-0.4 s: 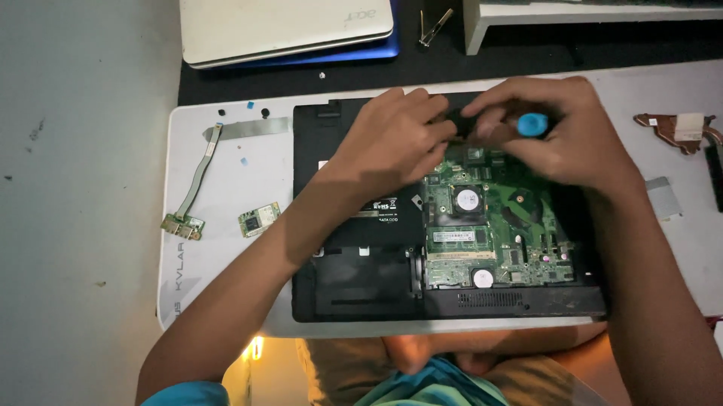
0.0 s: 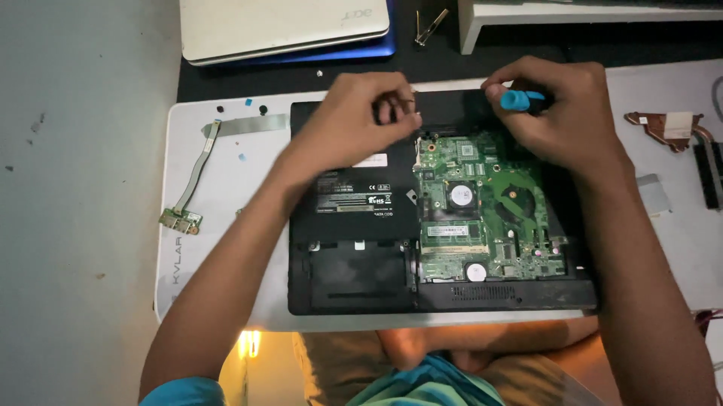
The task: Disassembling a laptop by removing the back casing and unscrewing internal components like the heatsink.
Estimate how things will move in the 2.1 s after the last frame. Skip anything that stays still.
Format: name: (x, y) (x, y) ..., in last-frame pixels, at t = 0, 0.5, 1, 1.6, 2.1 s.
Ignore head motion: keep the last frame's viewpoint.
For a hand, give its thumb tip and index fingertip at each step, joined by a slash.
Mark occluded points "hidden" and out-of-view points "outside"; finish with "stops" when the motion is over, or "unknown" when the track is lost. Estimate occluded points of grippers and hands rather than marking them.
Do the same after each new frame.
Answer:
blue-handled screwdriver: (520, 100) (502, 108) (495, 112) (532, 97) (572, 97)
left hand: (414, 125)/(409, 119) (381, 138)/(374, 137) (419, 151)/(411, 110) (398, 168)/(391, 153) (387, 209)/(384, 213)
right hand: (494, 96)/(493, 85) (489, 112)/(483, 89) (489, 116)/(484, 93) (512, 86)/(513, 74) (529, 92)/(532, 79)

